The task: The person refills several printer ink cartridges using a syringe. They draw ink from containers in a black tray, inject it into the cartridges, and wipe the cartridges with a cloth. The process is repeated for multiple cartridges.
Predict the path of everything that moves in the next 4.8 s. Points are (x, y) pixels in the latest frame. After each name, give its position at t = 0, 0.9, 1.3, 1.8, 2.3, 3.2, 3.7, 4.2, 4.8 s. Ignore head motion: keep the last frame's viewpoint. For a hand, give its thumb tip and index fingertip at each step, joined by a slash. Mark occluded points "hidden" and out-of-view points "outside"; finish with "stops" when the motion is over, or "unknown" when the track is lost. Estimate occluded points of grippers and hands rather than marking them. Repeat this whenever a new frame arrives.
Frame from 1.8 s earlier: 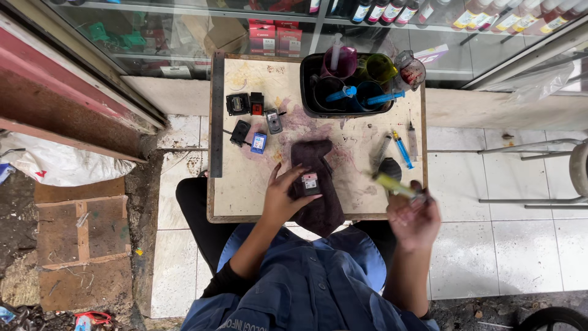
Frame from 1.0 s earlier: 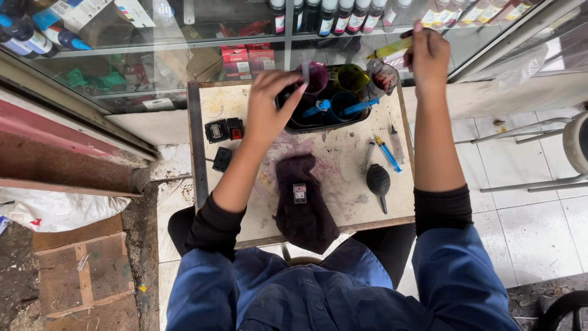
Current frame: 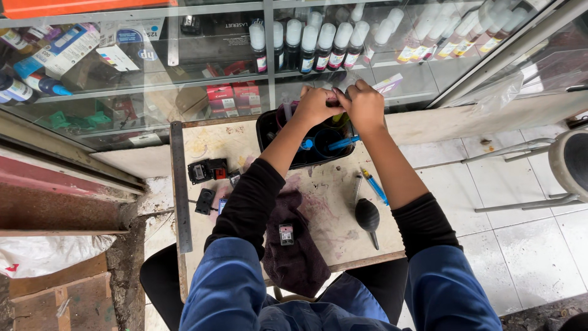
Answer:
yellow ink syringe: (339, 106) (338, 106) (339, 104) (342, 102) (351, 103) stops
left hand: (344, 108)/(331, 111) (346, 110)/(333, 114) (346, 109)/(330, 114) (348, 105)/(333, 111) (351, 109)/(337, 113) (350, 110)/(333, 113) (351, 106)/(335, 111) (352, 108)/(337, 113) (353, 110)/(341, 104)
right hand: (338, 94)/(351, 95) (339, 92)/(351, 96) (343, 90)/(354, 93) (345, 84)/(355, 88) (354, 83)/(363, 88) (348, 84)/(356, 87) (353, 79)/(358, 86) (352, 83)/(359, 86) (342, 75)/(348, 89)

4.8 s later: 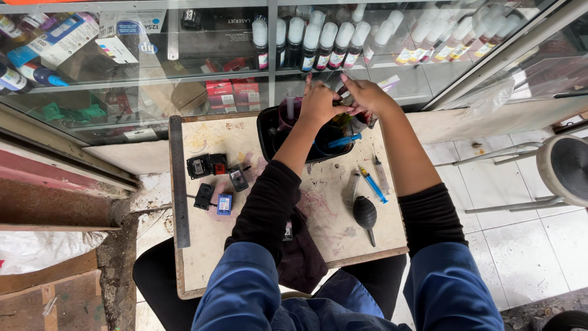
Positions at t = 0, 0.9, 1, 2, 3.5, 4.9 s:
yellow ink syringe: (347, 101) (353, 100) (352, 101) (345, 115) (346, 102) (353, 112)
left hand: (350, 109)/(339, 102) (316, 96)/(307, 94) (306, 99)/(297, 98) (276, 203)/(271, 197) (257, 244)/(256, 241) (261, 247)/(261, 242)
right hand: (342, 74)/(347, 88) (354, 71)/(356, 82) (355, 69)/(356, 85) (330, 125)/(340, 113) (351, 80)/(349, 78) (357, 132)/(365, 128)

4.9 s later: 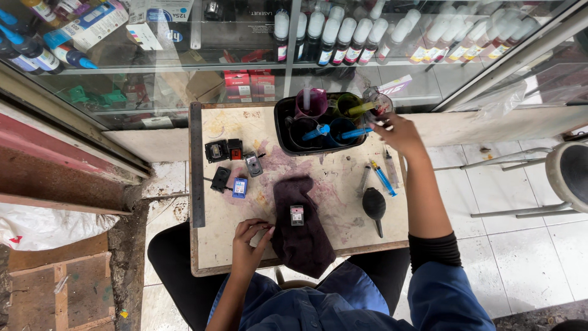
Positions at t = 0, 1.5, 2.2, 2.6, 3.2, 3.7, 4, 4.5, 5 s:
black ink cartridge with white label: (297, 215) (297, 215) (297, 215) (297, 215) (297, 215) (297, 215) (300, 215) (276, 212) (268, 215)
blue ink syringe: (356, 133) (360, 122) (359, 119) (360, 118) (363, 117) (372, 122) (369, 127) (364, 137) (377, 146)
left hand: (272, 231)/(272, 227) (363, 130)/(357, 121) (361, 132)/(355, 125) (360, 131)/(354, 125) (360, 128)/(354, 122) (308, 188)/(304, 178) (309, 228)/(301, 203) (268, 209)/(268, 194) (279, 224)/(266, 208)
right hand: (370, 125)/(377, 122) (358, 115)/(365, 114) (355, 116)/(362, 114) (357, 115)/(363, 114) (360, 114)/(367, 112) (384, 109)/(383, 110) (374, 118)/(380, 116) (376, 126)/(373, 130) (387, 140)/(381, 141)

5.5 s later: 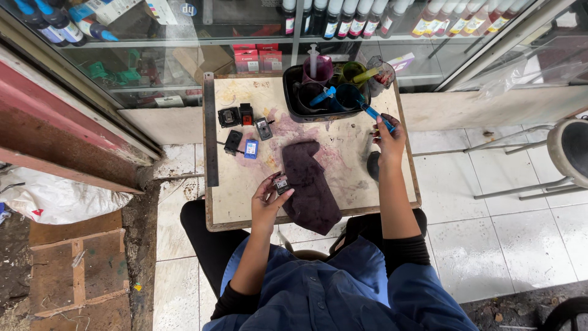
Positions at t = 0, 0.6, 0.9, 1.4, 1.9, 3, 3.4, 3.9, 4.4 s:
black ink cartridge with white label: (281, 185) (277, 183) (302, 205) (301, 205) (301, 201) (301, 201) (298, 197) (303, 202) (301, 196)
blue ink syringe: (377, 116) (371, 153) (337, 177) (331, 185) (354, 206) (370, 177) (357, 180) (361, 188) (363, 190)
left hand: (294, 192)/(279, 174) (289, 189)/(276, 174) (316, 215)/(305, 197) (313, 214)/(304, 197) (316, 212)/(305, 194) (315, 216)/(304, 195) (309, 208)/(297, 184) (311, 212)/(304, 185) (307, 205)/(299, 181)
right hand: (378, 116)/(382, 116) (377, 152)/(375, 154) (342, 171)/(342, 181) (339, 191)/(333, 183) (366, 217)/(362, 208) (388, 176)/(377, 188) (368, 185)/(364, 181) (368, 197)/(363, 185) (391, 195)/(367, 185)

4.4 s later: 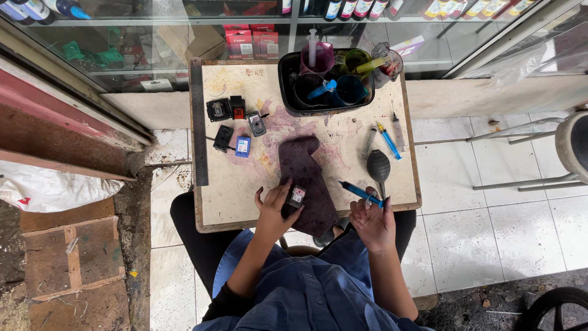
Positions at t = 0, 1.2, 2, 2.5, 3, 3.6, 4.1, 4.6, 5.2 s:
black ink cartridge with white label: (295, 198) hidden (281, 199) (293, 205) stops
blue ink syringe: (361, 193) (360, 209) (356, 190) (331, 196) (325, 191) (325, 191) (325, 190) (326, 190) (337, 186)
dark purple cloth: (306, 184) (306, 184) (306, 184) (296, 174) stops
left hand: (301, 206)/(293, 182) (286, 204)/(296, 194) (282, 204)/(277, 194) (295, 209)/(291, 201) (293, 208)/(289, 200) stops
right hand: (391, 200)/(367, 188) (402, 208)/(379, 214) (325, 208)/(339, 200) (302, 206)/(315, 202) (304, 203)/(310, 195) (303, 204)/(310, 194) (305, 204)/(312, 194) (306, 203)/(313, 194) (311, 197)/(325, 193)

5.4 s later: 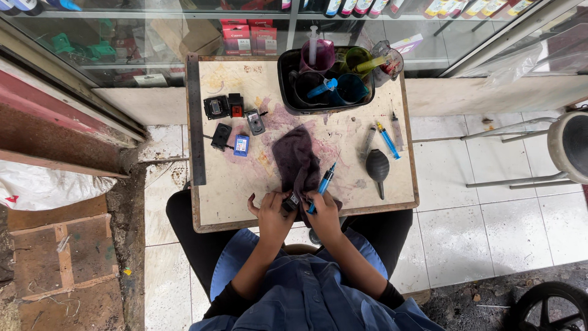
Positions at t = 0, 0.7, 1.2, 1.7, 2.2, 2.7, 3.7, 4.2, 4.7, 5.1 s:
blue ink syringe: (322, 188) (326, 186) (318, 177) (324, 184) (350, 172) (360, 214) (343, 218) stops
left hand: (297, 209)/(288, 200) (295, 208)/(287, 200) (293, 210)/(290, 197) (294, 210)/(289, 200) (291, 204)/(280, 191) (280, 204)/(282, 186) (278, 205)/(284, 197) (278, 208)/(288, 198) (283, 209)/(291, 199) (286, 209)/(294, 200)
right hand: (305, 201)/(309, 194) (303, 200)/(312, 196) (303, 192)/(305, 185) (303, 200)/(310, 196) (327, 183)/(338, 175) (413, 228)/(381, 228) (391, 225)/(367, 224) (390, 220)/(368, 220) (390, 213)/(367, 220) (390, 215)/(366, 222)

